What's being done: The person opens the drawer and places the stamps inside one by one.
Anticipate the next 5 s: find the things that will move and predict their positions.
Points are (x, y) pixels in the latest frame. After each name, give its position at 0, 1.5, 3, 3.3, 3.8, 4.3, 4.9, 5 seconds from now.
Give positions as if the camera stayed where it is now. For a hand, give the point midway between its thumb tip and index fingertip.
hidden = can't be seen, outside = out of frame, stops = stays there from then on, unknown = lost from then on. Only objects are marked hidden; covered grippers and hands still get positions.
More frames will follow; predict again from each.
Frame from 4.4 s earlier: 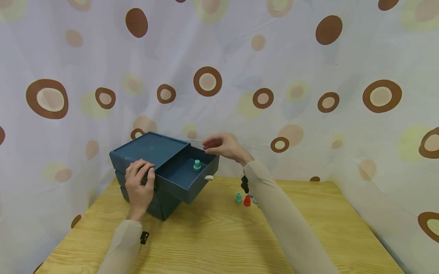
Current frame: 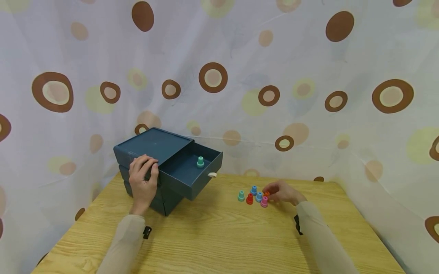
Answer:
orange stamp: (267, 194) (269, 186) (241, 178) (235, 173) (226, 165) (219, 158) (211, 152) (210, 151)
right hand: (268, 192) (270, 182) (243, 174) (237, 170) (229, 163) (223, 156) (215, 149) (214, 148)

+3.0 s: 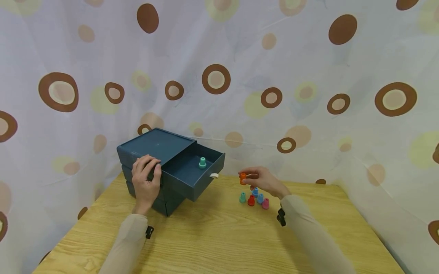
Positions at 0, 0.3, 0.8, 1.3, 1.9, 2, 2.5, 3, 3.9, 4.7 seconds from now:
orange stamp: (243, 179) (237, 175) (228, 166) (221, 159) (214, 153) (213, 152) (206, 150) (203, 152) (195, 155) (194, 164)
right hand: (245, 175) (238, 172) (231, 164) (225, 157) (217, 150) (216, 149) (210, 148) (208, 150) (200, 153) (198, 162)

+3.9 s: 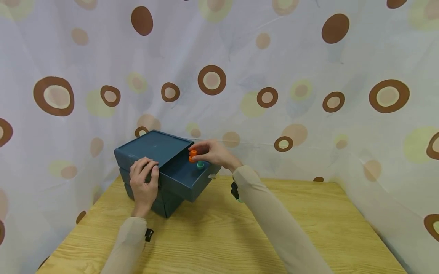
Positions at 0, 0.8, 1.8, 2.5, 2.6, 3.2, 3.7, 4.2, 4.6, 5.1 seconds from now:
orange stamp: (193, 156) (192, 165) (191, 171) stops
right hand: (197, 154) (195, 163) (198, 155) (217, 158) (218, 162) (219, 171) (217, 175) (217, 176) (213, 175) (205, 170)

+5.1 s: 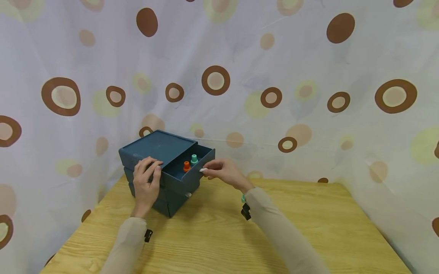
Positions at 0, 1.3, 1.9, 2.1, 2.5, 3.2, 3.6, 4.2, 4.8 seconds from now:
dark blue drawer with white tab: (175, 196) (175, 196) (175, 196) (175, 196) (182, 180) (185, 182) (189, 184) (191, 184) (193, 186)
right hand: (209, 170) (195, 161) (198, 170) (199, 177) (193, 179) (197, 181) (204, 184) (210, 186) (214, 188)

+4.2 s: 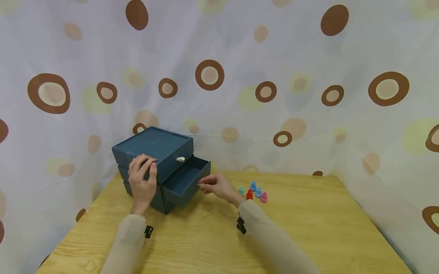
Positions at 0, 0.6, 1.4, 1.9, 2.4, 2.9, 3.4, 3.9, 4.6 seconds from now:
right hand: (206, 182) (210, 185) (213, 185) (215, 187) (217, 187) (224, 187) (239, 183) (253, 181) (265, 185)

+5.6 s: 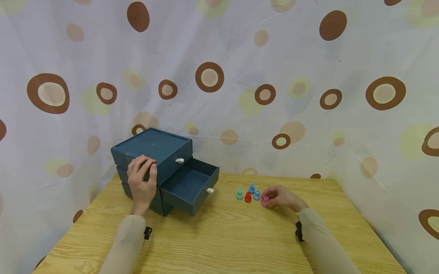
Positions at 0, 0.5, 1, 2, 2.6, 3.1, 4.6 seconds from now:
pink stamp: (265, 201) (265, 200) (266, 195) (257, 185) (246, 183) (237, 182) (214, 170)
right hand: (266, 198) (266, 197) (267, 191) (258, 182) (248, 179) (239, 178) (218, 167)

